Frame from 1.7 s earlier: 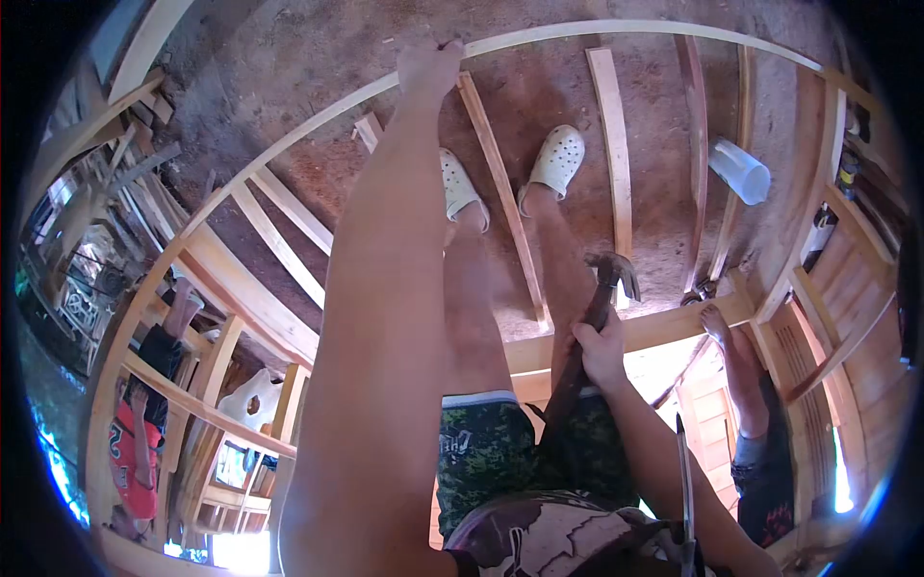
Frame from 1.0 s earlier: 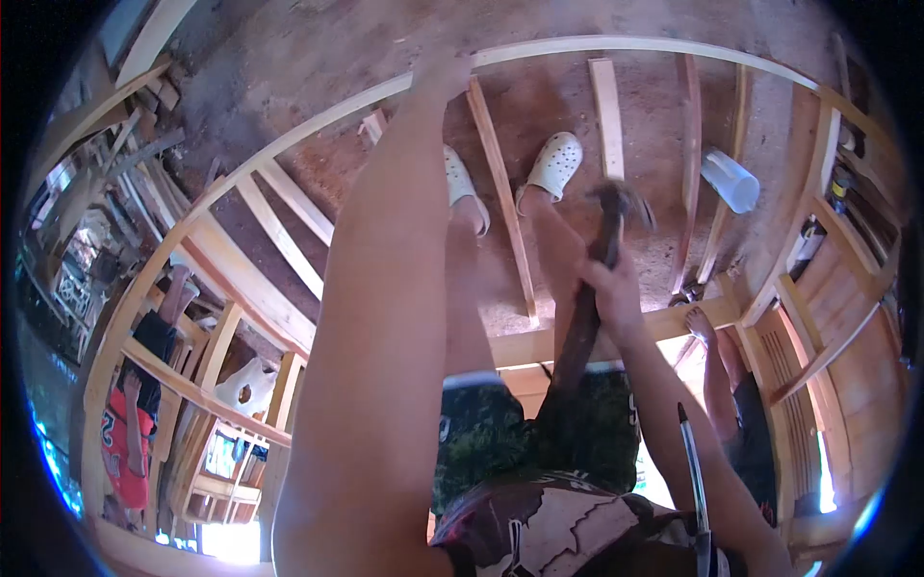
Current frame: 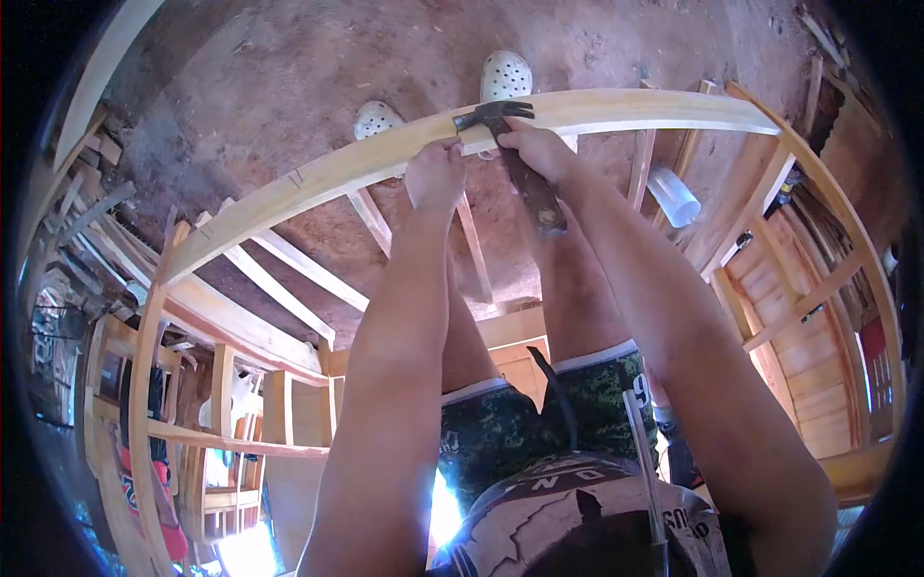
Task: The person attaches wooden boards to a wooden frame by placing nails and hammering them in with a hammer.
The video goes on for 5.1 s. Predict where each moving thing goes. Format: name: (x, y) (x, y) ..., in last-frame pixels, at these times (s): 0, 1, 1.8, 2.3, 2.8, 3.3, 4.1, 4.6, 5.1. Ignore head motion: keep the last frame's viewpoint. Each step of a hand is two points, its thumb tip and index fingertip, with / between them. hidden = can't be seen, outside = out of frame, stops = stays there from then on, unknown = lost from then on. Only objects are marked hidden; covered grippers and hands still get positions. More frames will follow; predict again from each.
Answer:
claw hammer with dark wooden handle: (520, 159) (521, 155) (496, 128) (514, 92) (517, 106) (503, 101) (501, 66) (498, 102) (486, 49)
steel nail: (456, 141) (457, 143) (454, 139) (448, 122) stops
left hand: (458, 146)/(454, 142) (457, 147)/(455, 143) (456, 143)/(455, 140) (443, 114)/(445, 119) (451, 119)/(447, 120) (453, 117)/(448, 117) (450, 122)/(449, 122) (448, 121)/(443, 123) (372, 131)/(387, 126)
right hand: (502, 142)/(495, 132) (499, 138)/(497, 117) (488, 125)/(457, 107) (502, 110)/(507, 103) (526, 140)/(533, 137) (513, 127)/(522, 118) (504, 94)/(519, 92) (506, 104)/(525, 101) (493, 96)/(514, 98)

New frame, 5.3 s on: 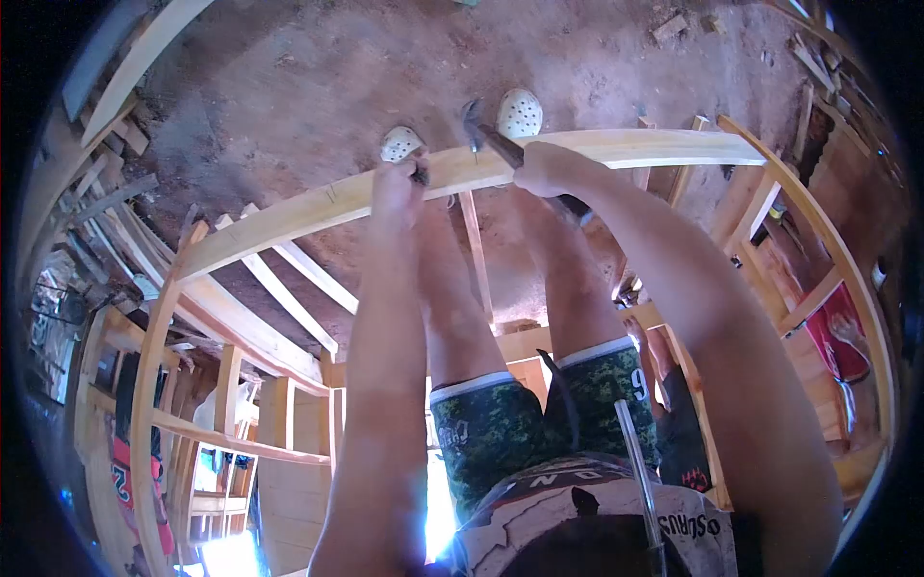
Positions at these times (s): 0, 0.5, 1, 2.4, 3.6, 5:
claw hammer with dark wooden handle: (514, 154) (511, 152) (526, 122) (514, 123) (519, 109) (515, 128)
small bunch of nails: (419, 175) (470, 174) (506, 142) hidden hidden hidden
left hand: (413, 161)/(421, 152) (457, 158)/(461, 154) (503, 149)/(500, 136) (471, 144)/(466, 144) (468, 146)/(462, 148) (409, 145)/(410, 167)
right hand: (516, 169)/(527, 159) (493, 178)/(494, 175) (513, 155)/(515, 151) (523, 138)/(538, 135) (523, 133)/(537, 135) (514, 128)/(533, 132)

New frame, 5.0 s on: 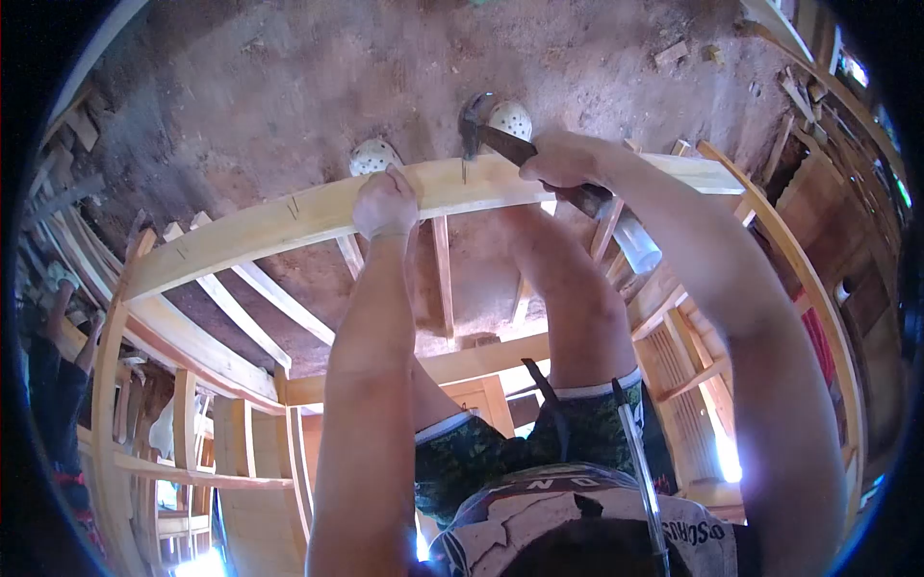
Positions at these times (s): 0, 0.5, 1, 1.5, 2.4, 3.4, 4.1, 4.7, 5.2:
claw hammer with dark wooden handle: (525, 154) (534, 155) (577, 378) (597, 424) (583, 486) (638, 530) (685, 510) (693, 431) (641, 365)
left hand: (394, 161)/(392, 186) (397, 164)/(394, 184) (420, 247)/(406, 243) (496, 343)/(489, 339) (597, 486)/(602, 474) (624, 532)/(619, 531) (686, 502)/(689, 497) (695, 425)/(693, 422) (649, 352)/(644, 340)
right hand: (527, 155)/(544, 161) (530, 175)/(549, 183) (560, 388)/(554, 373) (593, 432)/(591, 418) (588, 483)/(597, 476) (630, 546)/(638, 531) (685, 518)/(694, 510) (701, 436)/(698, 422) (647, 345)/(646, 341)

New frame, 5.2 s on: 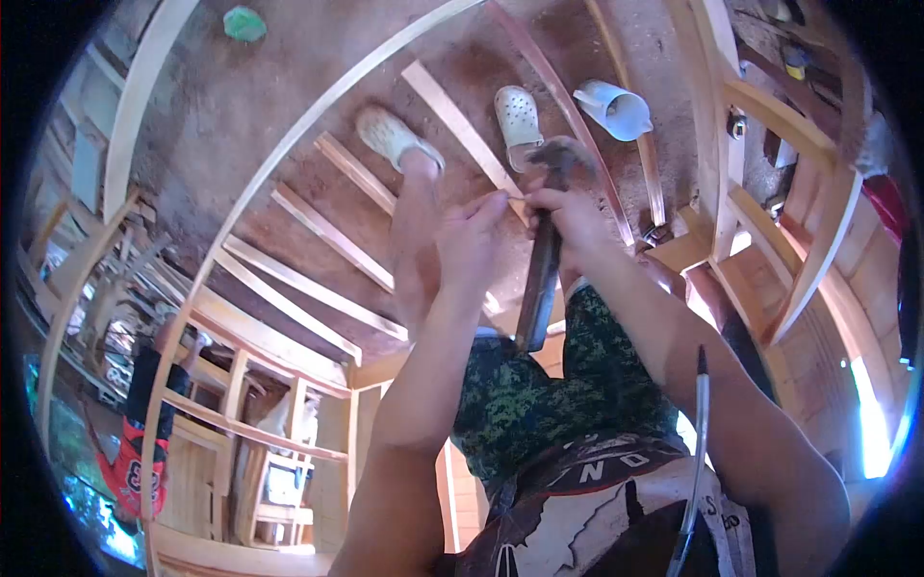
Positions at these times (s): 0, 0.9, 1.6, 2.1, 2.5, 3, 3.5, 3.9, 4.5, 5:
claw hammer with dark wooden handle: (547, 238) (488, 237) (527, 255) (535, 260) (537, 258) (532, 208) (434, 9) (404, 18) (404, 23) outside
left hand: (502, 196)/(499, 183) (358, 37)/(352, 39) (379, 41)/(377, 43) (376, 45)/(368, 43) (374, 41)/(365, 38) (367, 41)/(364, 40) (378, 46)/(379, 50) (377, 41)/(375, 45) (377, 42)/(379, 42) (371, 33)/(376, 38)
right hand: (531, 195)/(533, 190) (469, 212)/(472, 213) (505, 233)/(509, 235) (514, 236)/(517, 237) (516, 236)/(519, 235) (507, 177)/(511, 181) (391, 9)/(406, 8) (380, 27)/(392, 26) (386, 31)/(396, 33) outside

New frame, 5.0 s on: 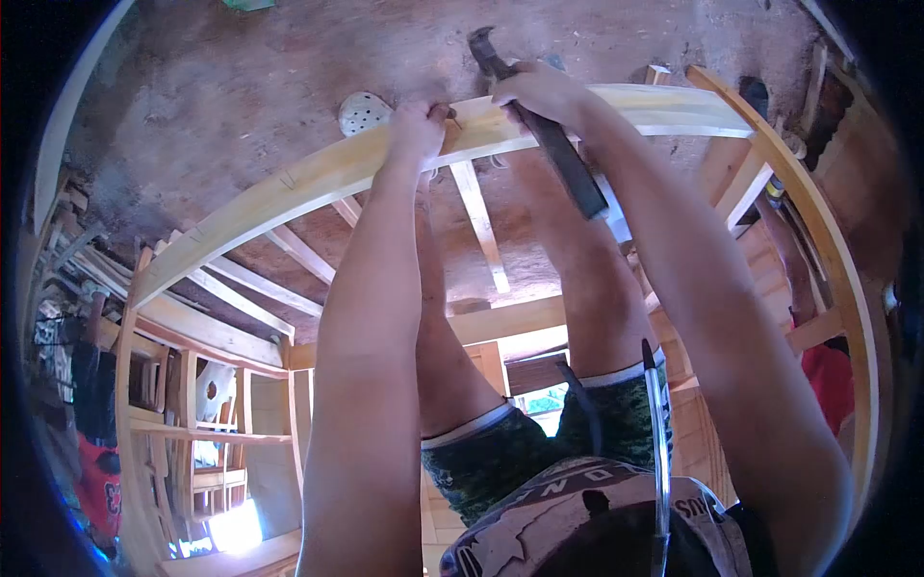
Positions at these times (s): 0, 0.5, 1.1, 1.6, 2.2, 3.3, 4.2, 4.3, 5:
claw hammer with dark wooden handle: (537, 118) (575, 151) (530, 69) (538, 49) (511, 67) (515, 121) (539, 110) (534, 103) (531, 85)
small bunch of nails: hidden hidden hidden hidden (377, 131) (474, 132) (507, 134) (500, 115) hidden
left hand: (450, 107)/(450, 111) (456, 116)/(454, 115) (459, 117)/(452, 115) (462, 123)/(459, 121) (362, 121)/(374, 129) (367, 106)/(377, 111) (501, 138)/(487, 126) (495, 126)/(488, 115) (445, 102)/(440, 107)
right hand: (497, 105)/(508, 105) (578, 187)/(584, 178) (528, 100)/(548, 92) (528, 89)/(546, 84) (506, 96)/(525, 86) (491, 143)/(492, 145) (521, 128)/(521, 128) (515, 121)/(511, 117) (540, 110)/(538, 79)

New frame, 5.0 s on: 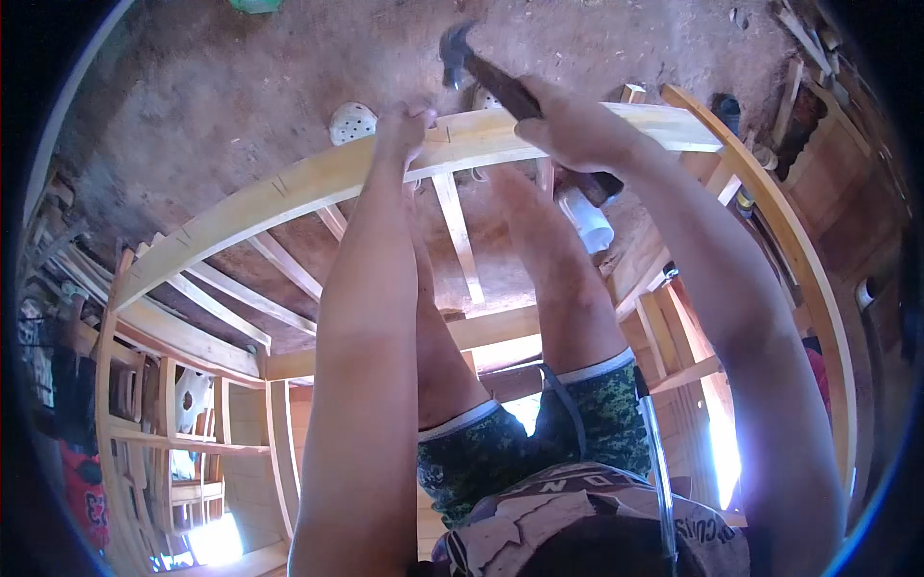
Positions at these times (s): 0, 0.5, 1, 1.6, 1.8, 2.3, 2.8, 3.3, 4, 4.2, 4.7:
claw hammer with dark wooden handle: (520, 105) (526, 96) (510, 93) (508, 77) (508, 106) (507, 108) (496, 88) (528, 135) (562, 362) (596, 381) (580, 389)
steel nail: (432, 117) (443, 125) (444, 123) (448, 124) (447, 127) (449, 129) (449, 129) (449, 129) hidden hidden hidden
left hand: (435, 116)/(429, 121) (446, 121)/(443, 124) (449, 122)/(443, 124) (451, 126)/(444, 129) (448, 123)/(435, 123) (376, 138)/(374, 152) (375, 136)/(372, 153) (348, 127)/(352, 130) (563, 348)/(570, 334) (582, 355)/(591, 349) (585, 390)/(576, 389)
right hand: (527, 128)/(527, 100) (535, 125)/(540, 107) (510, 116)/(524, 110) (505, 92)/(520, 92) (503, 123)/(523, 124) (501, 106)/(522, 109) (483, 97)/(509, 104) (513, 168)/(528, 166) (557, 351)/(561, 336) (595, 371)/(596, 364) (579, 383)/(579, 373)

